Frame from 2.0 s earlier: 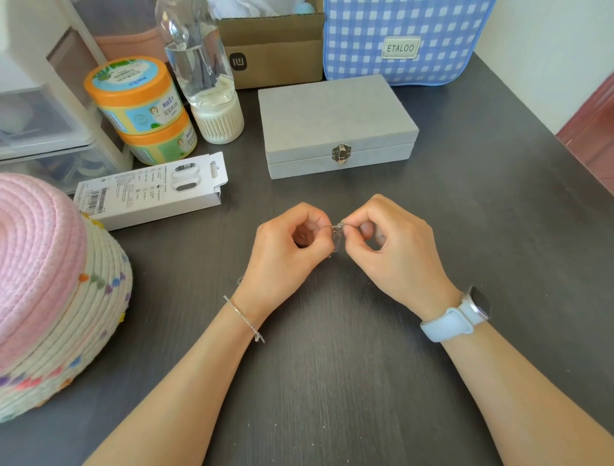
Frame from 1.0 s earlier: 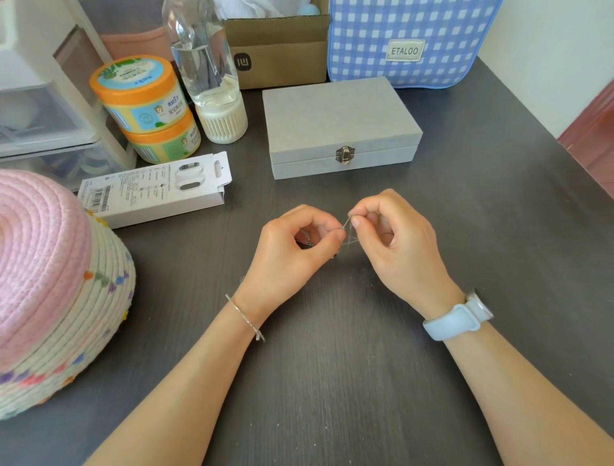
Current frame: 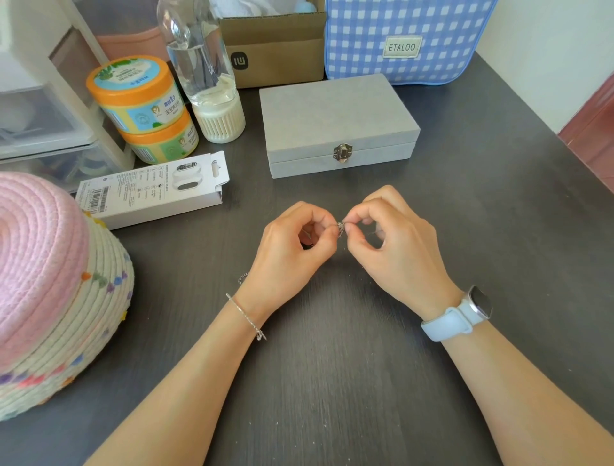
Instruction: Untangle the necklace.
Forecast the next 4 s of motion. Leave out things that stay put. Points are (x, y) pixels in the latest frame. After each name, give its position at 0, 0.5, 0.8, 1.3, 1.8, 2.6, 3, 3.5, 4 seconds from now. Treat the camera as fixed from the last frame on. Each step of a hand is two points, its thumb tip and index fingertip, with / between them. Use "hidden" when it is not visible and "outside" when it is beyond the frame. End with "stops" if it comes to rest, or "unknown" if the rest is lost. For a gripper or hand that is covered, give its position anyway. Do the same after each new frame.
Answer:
tangled silver necklace: (341, 230) (338, 230) (338, 229) (342, 228) (340, 236) (338, 237) (341, 239) (335, 242) (336, 239)
left hand: (336, 228)/(339, 232) (331, 227)/(335, 231) (326, 225)/(330, 228) (339, 225)/(341, 228) (335, 226)/(339, 231) (334, 227)/(337, 228) (331, 231)/(335, 238) (333, 221)/(330, 203) (338, 225)/(336, 234)
right hand: (349, 223)/(346, 223) (343, 230)/(347, 231) (344, 226)/(346, 228) (346, 218)/(344, 223) (346, 220)/(343, 223) (335, 231)/(336, 235) (344, 226)/(340, 233) (347, 219)/(345, 229) (342, 235)/(347, 234)

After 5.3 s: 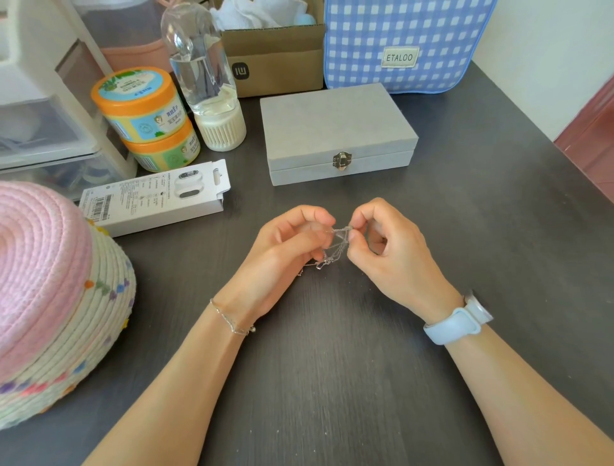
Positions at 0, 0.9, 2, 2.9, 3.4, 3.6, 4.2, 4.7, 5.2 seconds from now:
tangled silver necklace: (338, 243) (344, 248) (343, 240) (340, 254) (337, 239) (335, 237) (337, 246) (338, 250) (315, 236)
left hand: (330, 235)/(332, 226) (340, 250)/(339, 247) (336, 231)/(339, 237) (338, 233)/(331, 252) (330, 221)/(334, 236) (324, 218)/(328, 231) (333, 236)/(335, 241) (330, 243)/(327, 249) (308, 216)/(302, 224)
right hand: (347, 234)/(352, 231) (364, 215)/(366, 218) (351, 221)/(341, 222) (358, 224)/(354, 220) (340, 235)/(340, 235) (345, 234)/(344, 236) (342, 240)/(343, 240) (350, 235)/(350, 238) (363, 221)/(356, 227)

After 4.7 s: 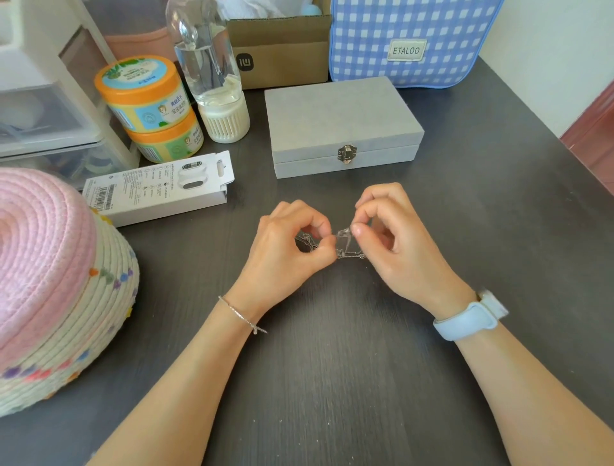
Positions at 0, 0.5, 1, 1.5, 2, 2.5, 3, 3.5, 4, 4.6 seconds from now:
tangled silver necklace: (343, 242) (320, 229) (335, 238) (323, 230) (312, 228) (317, 230) (319, 238) (319, 233) (316, 229) (322, 224)
left hand: (336, 236)/(332, 241) (314, 208)/(308, 216) (329, 225)/(340, 234) (314, 212)/(319, 218) (299, 201)/(307, 205) (308, 209)/(312, 220) (308, 215)/(313, 225) (313, 211)/(318, 221) (305, 211)/(313, 218) (311, 225)/(321, 219)
right hand: (356, 227)/(356, 231) (369, 214)/(362, 220) (396, 194)/(386, 198) (380, 203)/(378, 210) (371, 210)/(387, 229) (381, 208)/(389, 219) (387, 217)/(372, 203) (321, 219)/(314, 219) (318, 222)/(315, 224) (327, 215)/(327, 216)

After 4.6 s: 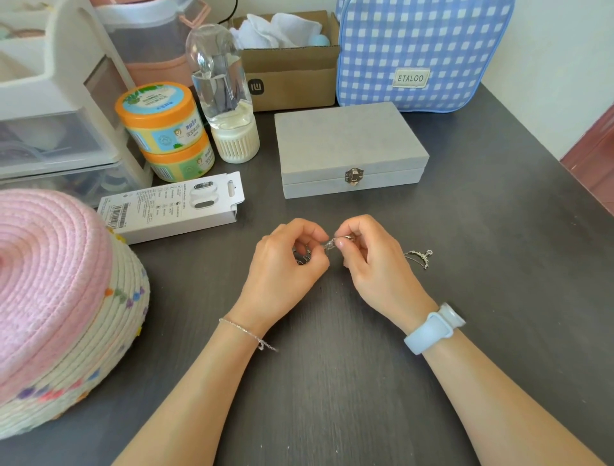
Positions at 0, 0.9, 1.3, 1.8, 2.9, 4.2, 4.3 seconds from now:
left hand: (319, 246)/(329, 241) (327, 235)/(330, 247) (330, 235)/(333, 245) (326, 246)/(331, 251) (327, 250)/(332, 251) (320, 241)/(323, 247) (320, 241)/(323, 247)
right hand: (335, 237)/(335, 238) (348, 232)/(347, 227) (337, 240)/(336, 245) (336, 245)/(338, 245) (335, 249)/(338, 250) (341, 241)/(341, 244) (343, 240)/(345, 242)

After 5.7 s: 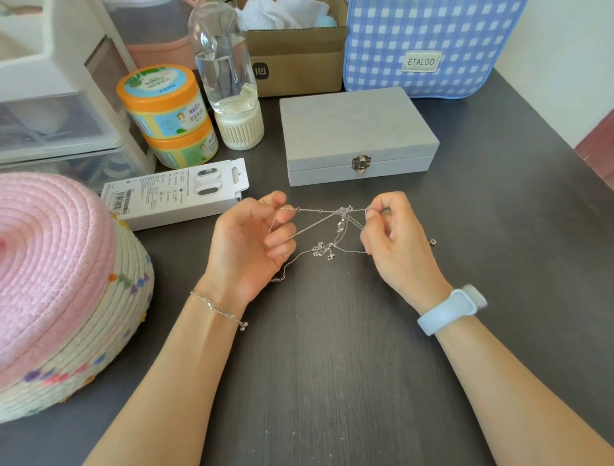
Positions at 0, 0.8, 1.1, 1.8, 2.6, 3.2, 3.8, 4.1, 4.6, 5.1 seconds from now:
tangled silver necklace: (340, 222) (352, 213) (360, 203) (377, 198) (369, 229) (355, 226) (344, 232) stops
left hand: (279, 213)/(281, 200) (256, 189)/(255, 210) (213, 169)/(203, 199) (214, 180)/(211, 193) (359, 231)/(356, 212) (355, 230)/(362, 230) (341, 225)/(349, 226) (340, 227)/(350, 231) (334, 223)/(338, 231) (339, 225)/(341, 231)
right hand: (369, 209)/(368, 216) (390, 198)/(388, 202) (399, 200)/(396, 200) (419, 198)/(413, 198) (382, 200)/(373, 197) (375, 207)/(369, 210) (351, 221)/(347, 221) (353, 220)/(350, 228) (357, 227)/(355, 226) (353, 224)/(349, 228)

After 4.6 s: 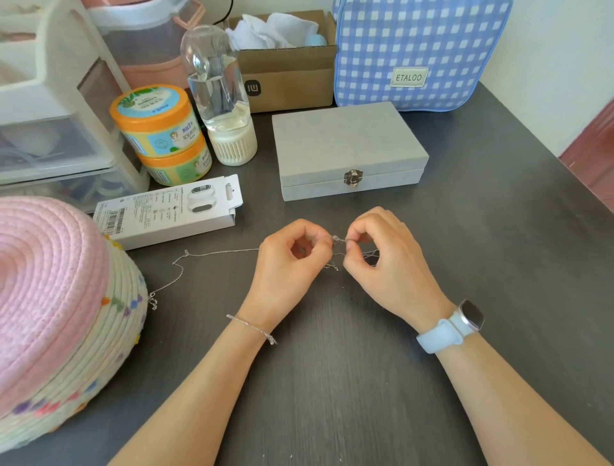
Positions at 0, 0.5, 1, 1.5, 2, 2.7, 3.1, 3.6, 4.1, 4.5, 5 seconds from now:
left hand: (327, 238)/(332, 247) (332, 240)/(335, 247) (317, 229)/(321, 233) (331, 237)/(334, 244) (337, 234)/(336, 234) (340, 246)/(338, 250) (332, 240)/(335, 243) (335, 243)/(336, 247) (334, 239)/(335, 241) (332, 242)/(334, 247) (328, 240)/(330, 245)
right hand: (350, 242)/(348, 241) (346, 240)/(343, 243) (364, 240)/(364, 240) (346, 236)/(343, 241) (347, 235)/(343, 243) (349, 238)/(346, 241) (339, 241)/(335, 237) (345, 242)/(344, 245) (348, 237)/(344, 245) (347, 240)/(343, 245) (353, 236)/(350, 240)

